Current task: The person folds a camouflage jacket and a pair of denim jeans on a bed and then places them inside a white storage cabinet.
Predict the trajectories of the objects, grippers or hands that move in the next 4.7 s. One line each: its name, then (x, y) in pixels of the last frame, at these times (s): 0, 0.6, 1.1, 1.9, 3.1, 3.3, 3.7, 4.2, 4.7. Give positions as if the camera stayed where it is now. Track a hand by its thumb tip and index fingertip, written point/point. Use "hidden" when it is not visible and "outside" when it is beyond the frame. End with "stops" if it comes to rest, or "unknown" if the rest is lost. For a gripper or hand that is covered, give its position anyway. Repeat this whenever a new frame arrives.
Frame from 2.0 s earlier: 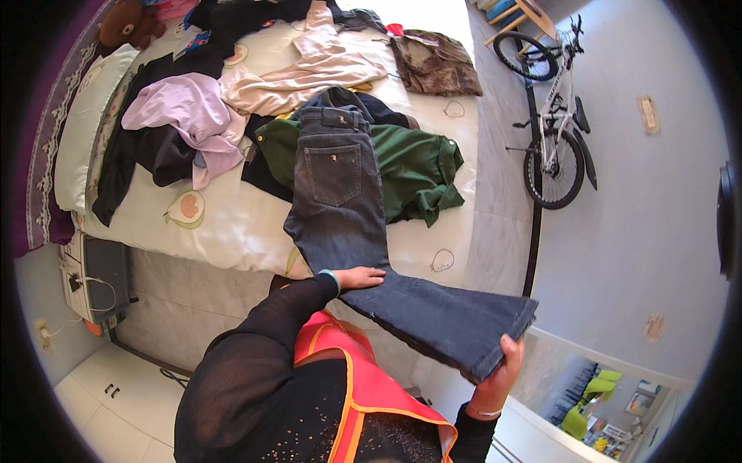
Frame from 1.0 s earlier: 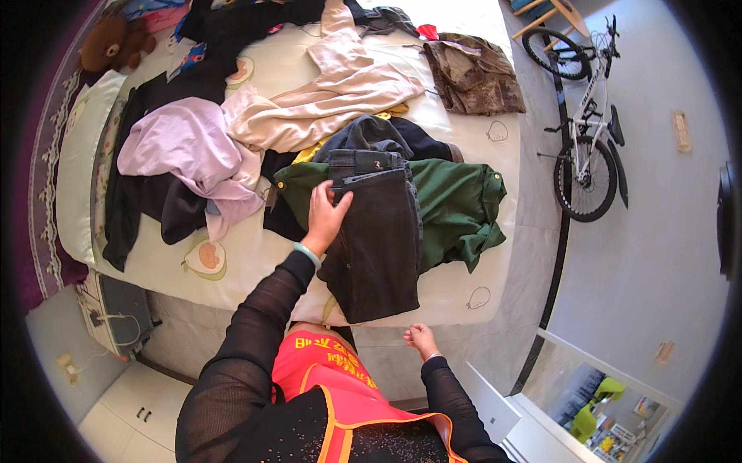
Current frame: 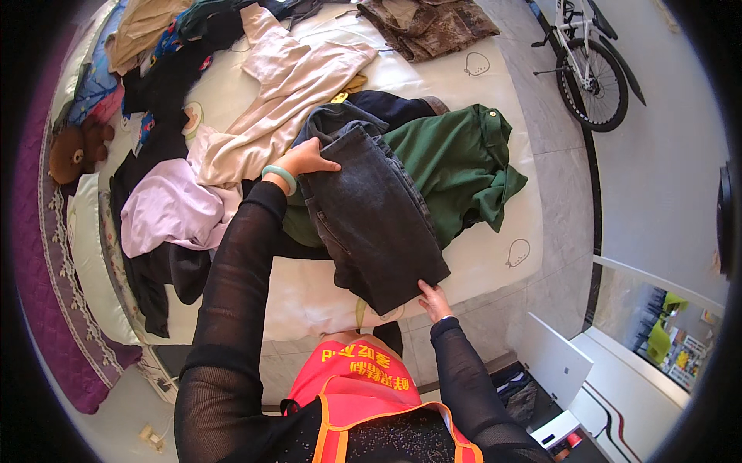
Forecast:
dark gray jeans: (371, 220) (405, 266) (514, 364) (572, 418) (547, 410) (554, 406) (551, 404) (534, 415) (519, 415)
left hand: (337, 168)/(320, 149) (365, 270)/(365, 243) (512, 373)/(513, 349) (479, 351)/(478, 348) (529, 381)/(527, 375) (530, 388)/(531, 383) (527, 397)/(532, 395) (512, 410)/(519, 406) (499, 410)/(513, 409)
right hand: (419, 282)/(423, 279) (483, 284)/(490, 271) (481, 375)/(515, 359) outside (509, 423)/(508, 424) (509, 426)/(506, 427) (506, 441)/(504, 446) (498, 443)/(495, 449) (495, 436)/(492, 442)

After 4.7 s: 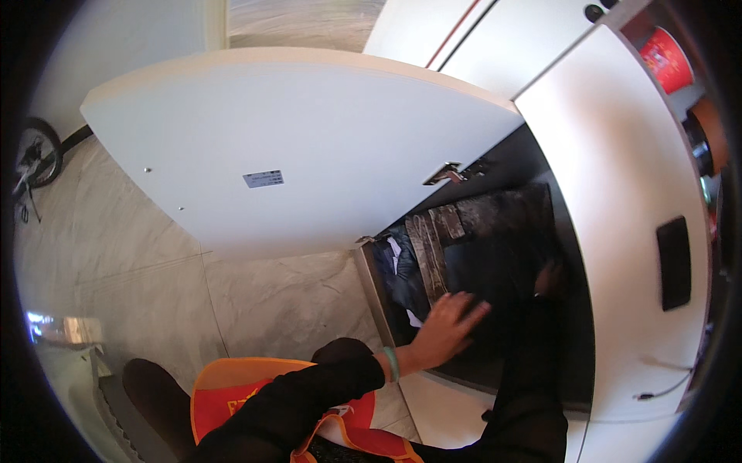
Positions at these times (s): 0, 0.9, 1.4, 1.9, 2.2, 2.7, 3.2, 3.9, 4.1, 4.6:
dark gray jeans: (504, 284) (482, 312) (482, 312) (482, 312) (482, 312) (482, 312) (482, 312) hidden hidden hidden
left hand: (471, 341)/(481, 298) (466, 288)/(470, 249) (469, 274)/(469, 236) (470, 276)/(466, 239) (473, 286)/(470, 249) (481, 317)/(491, 287) (474, 314)/(484, 281) (189, 344)/(162, 297) unknown
right hand: (554, 266)/(566, 268) (490, 207)/(503, 199) (467, 206)/(479, 192) (464, 203)/(475, 188) (477, 210)/(484, 197) (524, 220)/(532, 215) (531, 241)/(543, 234) (196, 279)/(200, 247) unknown

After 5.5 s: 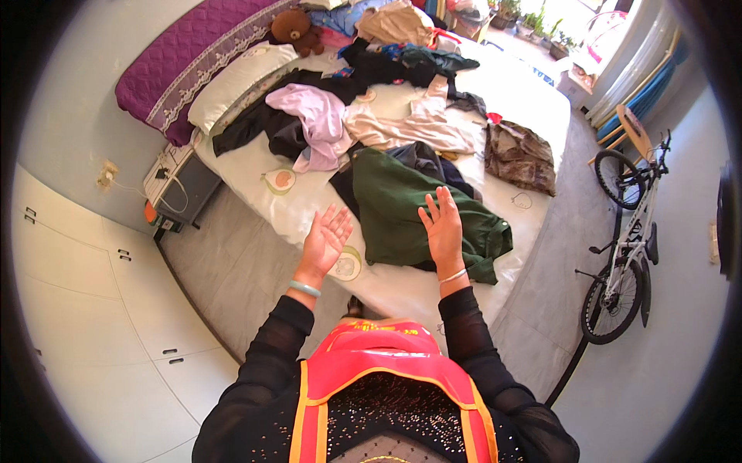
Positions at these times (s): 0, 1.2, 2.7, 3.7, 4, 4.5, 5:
green garment: (412, 214) (423, 228) (348, 221) (320, 151) stops
blue jeans: (417, 159) (417, 159) (417, 159) (398, 192) (391, 178) (385, 171) (394, 207)
left hand: (318, 212)/(336, 204) (382, 206)/(385, 200) (304, 208)/(321, 217) (374, 224)/(371, 217) (383, 239)/(377, 223) (381, 220)/(392, 212) (345, 215)/(357, 211)
right hand: (452, 202)/(444, 189) (408, 221)/(410, 220) (327, 238)/(317, 217) (423, 233)/(430, 223) (392, 220)/(388, 224) (392, 194)/(388, 196) (460, 243)/(455, 234)

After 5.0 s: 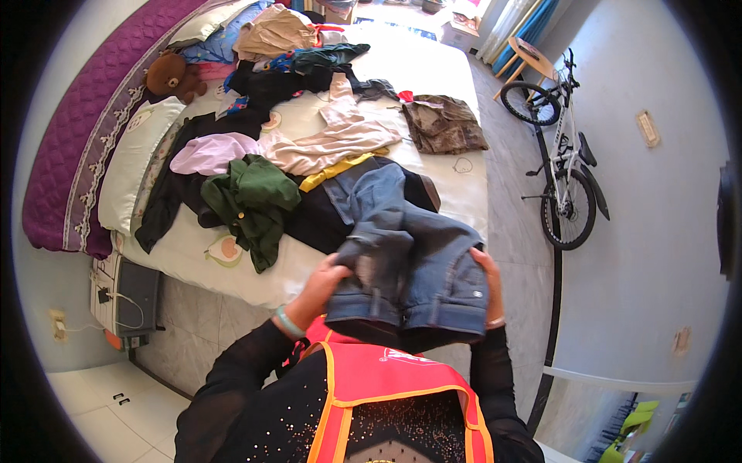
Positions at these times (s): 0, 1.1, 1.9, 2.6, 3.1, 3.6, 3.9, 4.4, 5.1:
blue jeans: (400, 249) (387, 316) (549, 217) (504, 48) (413, 220) (389, 263) (381, 259) (390, 263) (387, 265)
left hand: (344, 275)/(353, 264) (313, 360)/(320, 347) unknown
right hand: (471, 252)/(461, 245) (479, 350)/(477, 341) unknown

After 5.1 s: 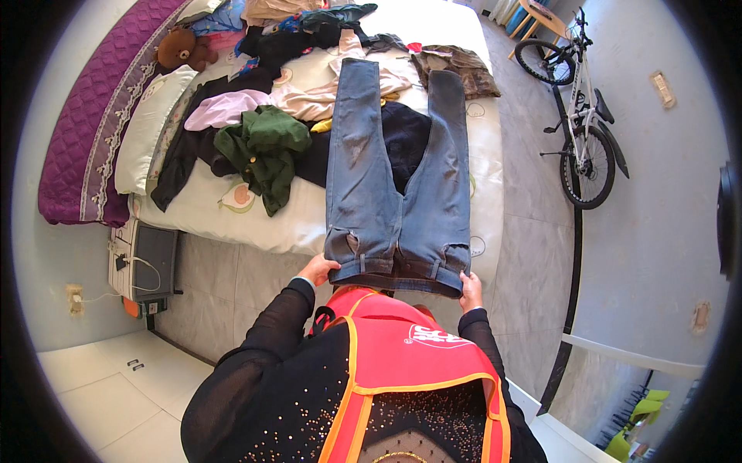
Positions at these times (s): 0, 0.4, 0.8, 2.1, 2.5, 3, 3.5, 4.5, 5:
blue jeans: (399, 205) (398, 206) (401, 204) (392, 207) (422, 238) (460, 247) (455, 234) (458, 211) (439, 237)
left hand: (340, 265)/(343, 254) (338, 266)/(341, 255) (355, 255)/(358, 241) (393, 256)/(399, 250) (395, 267)/(392, 233) (398, 241)/(409, 235) (446, 197)/(454, 197) (400, 159)/(406, 157) (382, 218)/(391, 213)
right hand: (461, 272)/(459, 269) (460, 272)/(459, 269) (453, 259)/(458, 246) (416, 270)/(405, 248) (493, 317)/(473, 302) (555, 353)/(544, 342) (540, 359)/(531, 339) (586, 392)/(583, 358) (601, 388)/(595, 348)

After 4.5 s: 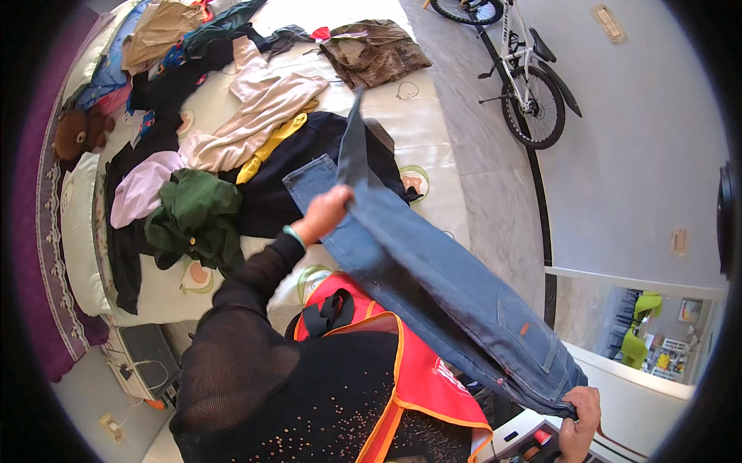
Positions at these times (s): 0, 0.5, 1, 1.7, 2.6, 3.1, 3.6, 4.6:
blue jeans: (435, 284) (423, 293) (429, 304) (445, 277) (375, 278) (380, 276) outside (241, 24)
left hand: (345, 202)/(350, 198) (346, 264)/(353, 256) (344, 282)/(346, 276) (386, 292)/(397, 283) (400, 325)/(402, 318) (358, 295)/(352, 288) (130, 52)/(102, 47) (295, 234)/(276, 243)
right hand: (570, 420)/(567, 397) (581, 417)/(575, 393) (576, 419)/(576, 404) (629, 398)/(639, 383) (408, 333)/(399, 317) (393, 286)/(395, 282) (189, 10)/outside (398, 204)/(411, 195)

